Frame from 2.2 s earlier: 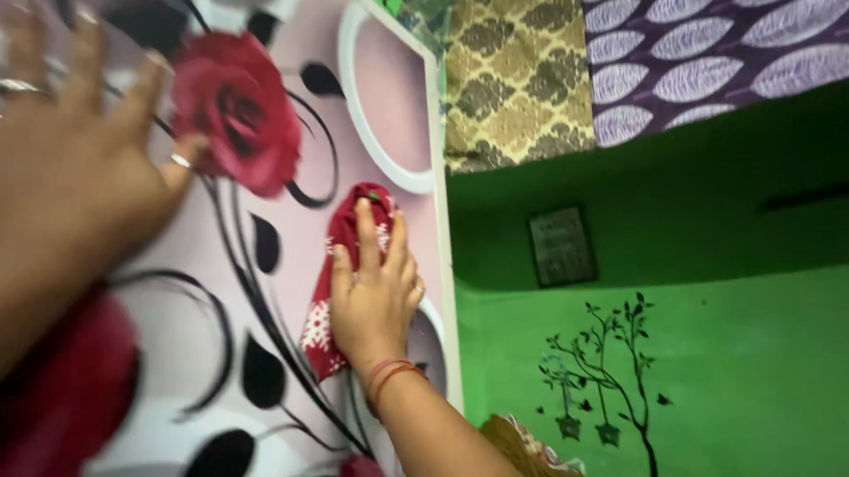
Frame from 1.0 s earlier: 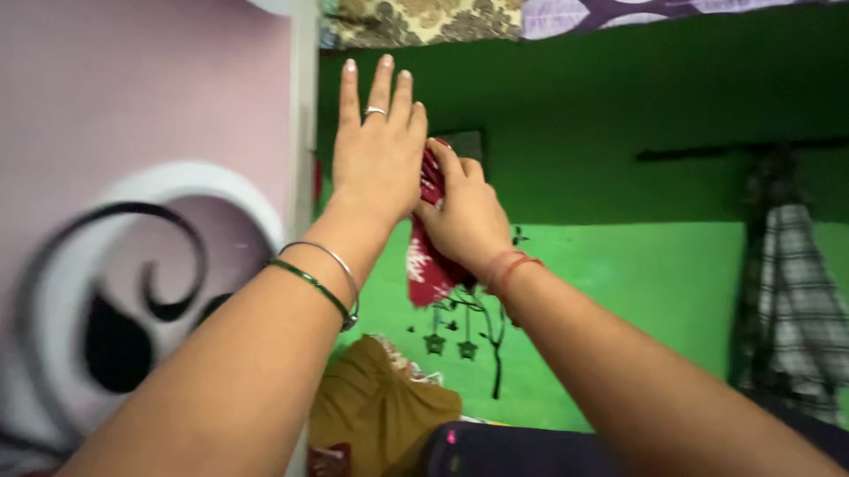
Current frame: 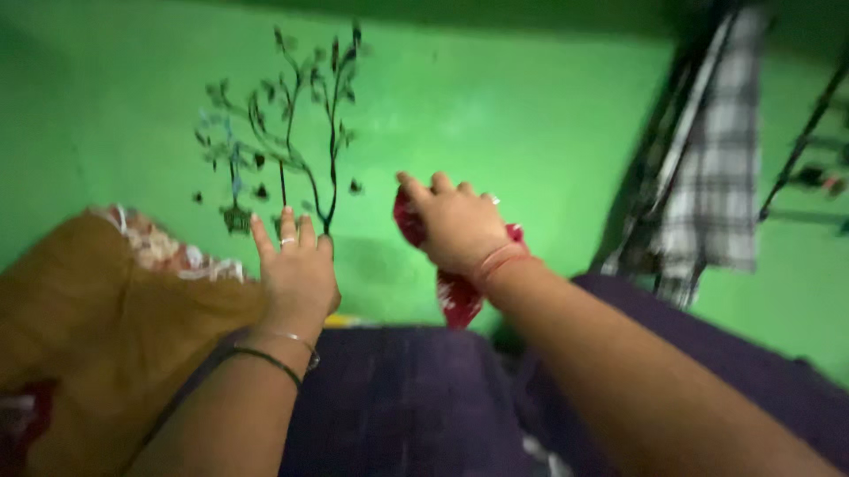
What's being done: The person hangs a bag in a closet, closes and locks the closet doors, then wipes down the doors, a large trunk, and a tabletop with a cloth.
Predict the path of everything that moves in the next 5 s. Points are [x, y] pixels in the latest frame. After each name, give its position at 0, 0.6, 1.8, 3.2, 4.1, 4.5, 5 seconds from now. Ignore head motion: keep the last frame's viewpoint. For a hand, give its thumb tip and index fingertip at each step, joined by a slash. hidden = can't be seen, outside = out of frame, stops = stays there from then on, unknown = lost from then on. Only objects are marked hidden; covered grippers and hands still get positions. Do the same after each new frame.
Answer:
red snowflake cloth: [451, 265] [448, 357] [430, 348] [433, 356] stops
large purple suitcase with pink tag: [358, 411] [358, 411] [386, 397] [355, 382] [343, 381] stops
left hand: [316, 270]/[317, 236] [390, 350]/[367, 323] [384, 325]/[368, 328] [379, 331]/[370, 335] stops
right hand: [425, 236]/[400, 173] [437, 354]/[439, 309] [428, 334]/[443, 321] [431, 335]/[456, 334] stops

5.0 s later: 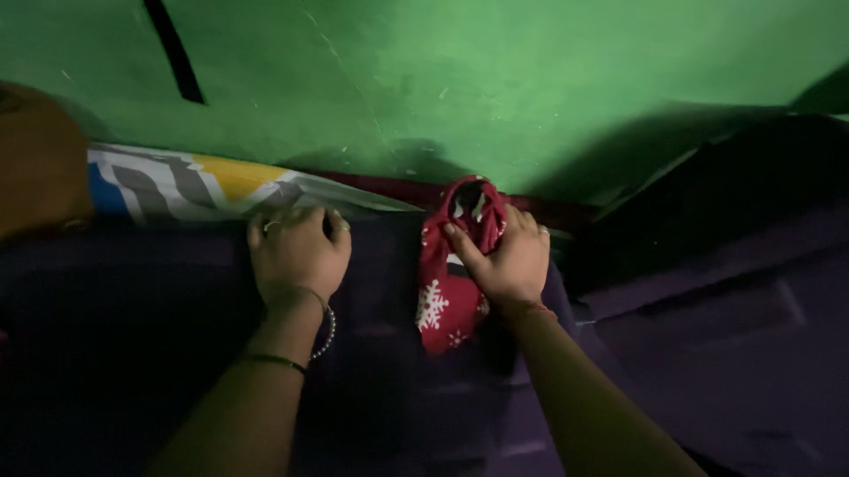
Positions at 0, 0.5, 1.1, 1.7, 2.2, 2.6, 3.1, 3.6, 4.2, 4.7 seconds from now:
red snowflake cloth: [454, 268] [454, 267] [444, 278] [439, 280] [441, 284] [440, 280] [454, 275] [465, 311] outside outside
large purple suitcase with pink tag: [272, 364] [271, 368] [269, 369] [264, 361] [276, 362] [284, 357] [314, 405] outside outside outside
left hand: [335, 214]/[321, 226] [334, 215]/[322, 228] [336, 211]/[325, 219] [333, 216]/[319, 221] [337, 216]/[320, 222] [337, 212]/[315, 221] [346, 240]/[317, 211] outside/[352, 443] outside outside
right hand: [448, 232]/[484, 211] [447, 231]/[484, 210] [453, 271]/[490, 233] [448, 274]/[483, 235] [451, 277]/[491, 240] [450, 270]/[496, 234] [469, 277]/[485, 255] [492, 319]/[512, 294] outside outside

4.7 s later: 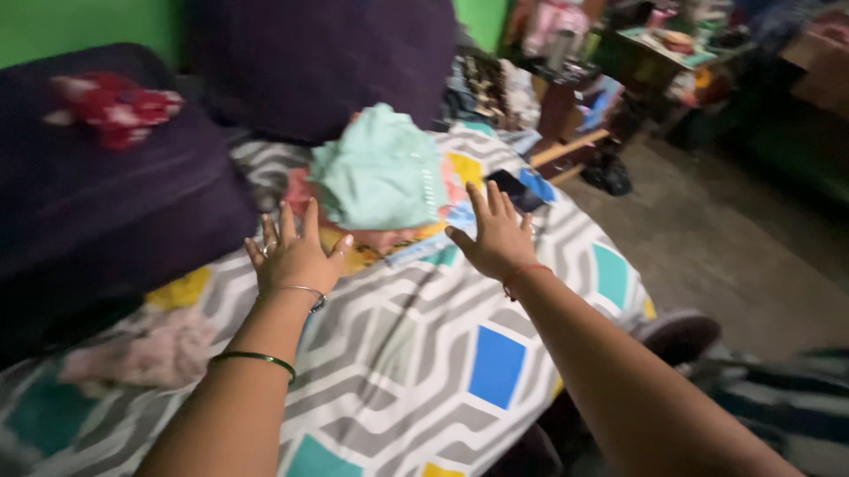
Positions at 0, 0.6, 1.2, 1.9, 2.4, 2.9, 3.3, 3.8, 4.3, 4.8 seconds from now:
blue and white striped bag: [776, 404] [776, 404] [776, 404] outside outside [782, 471] [845, 456] outside [770, 138] [634, 110]
left hand: [347, 241]/[310, 201] [570, 286]/[536, 246] [715, 348]/[674, 306] [739, 394]/[673, 376] outside outside outside outside/[758, 219] outside [531, 2]/[510, 11]
right hand: [447, 233]/[469, 183] [664, 288]/[681, 246] [830, 348]/[842, 324] outside outside outside outside outside outside [779, 19]/[787, 5]

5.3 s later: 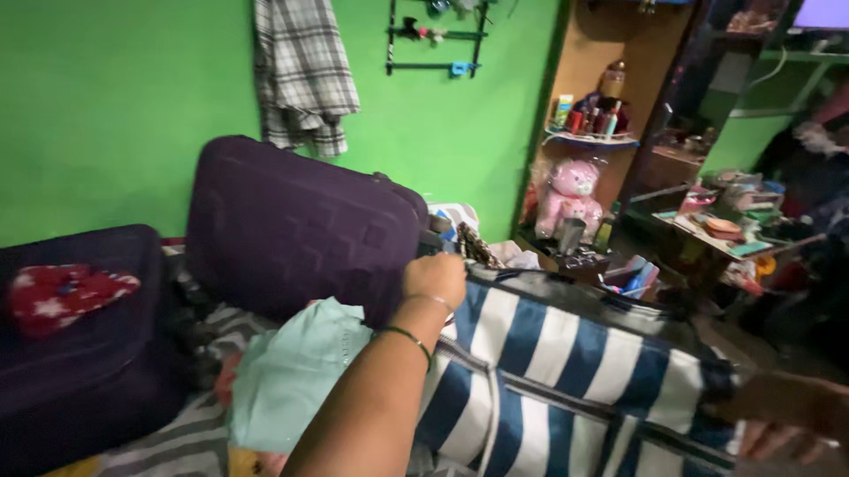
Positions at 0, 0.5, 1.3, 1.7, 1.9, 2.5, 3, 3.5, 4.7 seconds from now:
blue and white striped bag: [577, 384] [618, 333] [507, 417] [503, 395] [493, 388] stops
left hand: [459, 272]/[455, 277] [493, 204]/[486, 204] [473, 332]/[460, 308] [429, 338]/[417, 300] [398, 388]/[391, 334] outside outside outside outside
right hand: [656, 384]/[685, 402] [614, 449]/[628, 465] [581, 406]/[590, 422] [559, 402]/[562, 386] [570, 445]/[575, 409] outside outside outside outside

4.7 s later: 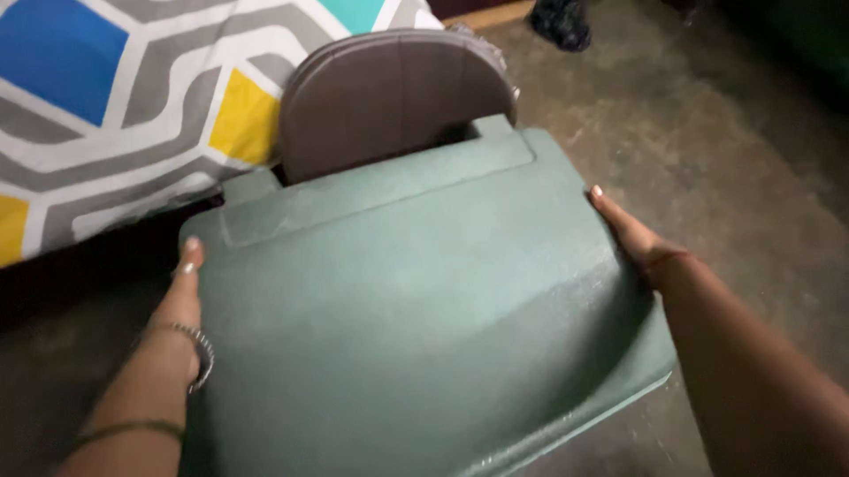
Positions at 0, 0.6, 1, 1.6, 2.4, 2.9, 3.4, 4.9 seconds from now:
grey-green hard suitcase: [418, 311] [389, 344] [335, 360] [37, 190] outside outside outside outside
left hand: [210, 251]/[178, 314] [145, 274]/[134, 325] outside/[5, 341] unknown
right hand: [591, 193]/[591, 218] [577, 248]/[564, 268] [549, 242]/[535, 270] outside unknown

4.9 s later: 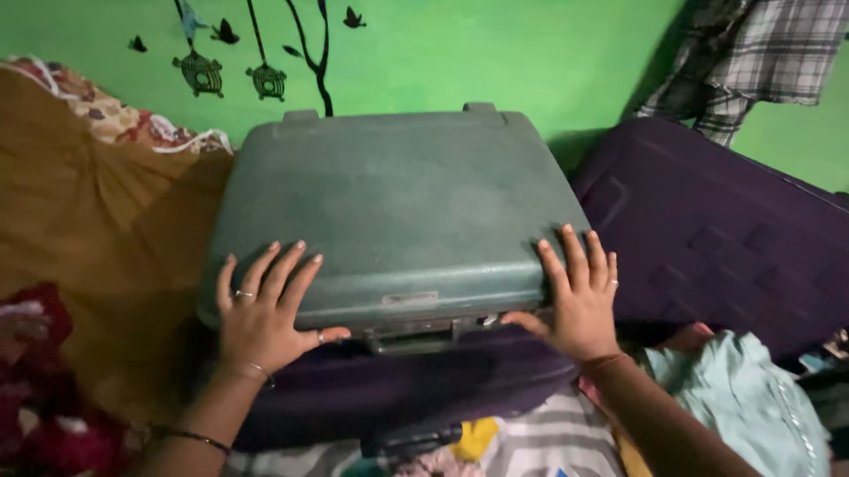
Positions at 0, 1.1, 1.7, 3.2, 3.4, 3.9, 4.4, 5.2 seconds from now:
large purple suitcase with pink tag: [385, 391] [385, 391] [388, 347] [391, 350] [386, 355] [405, 351] stops
grey-green hard suitcase: [398, 225] [394, 182] [390, 197] stops
left hand: [346, 331]/[313, 255] [370, 298]/[321, 238] [369, 423]/[335, 347] [339, 429]/[313, 363] [343, 434]/[308, 371] [423, 457]/[358, 403] [435, 377]/[415, 366] [248, 124]/[211, 74]
right hand: [502, 315]/[544, 237] [472, 308]/[505, 240] [474, 371]/[496, 308] [462, 407]/[501, 348] [481, 401]/[493, 354] [566, 472]/[546, 408] [732, 386]/[713, 317] [596, 157]/[569, 104]

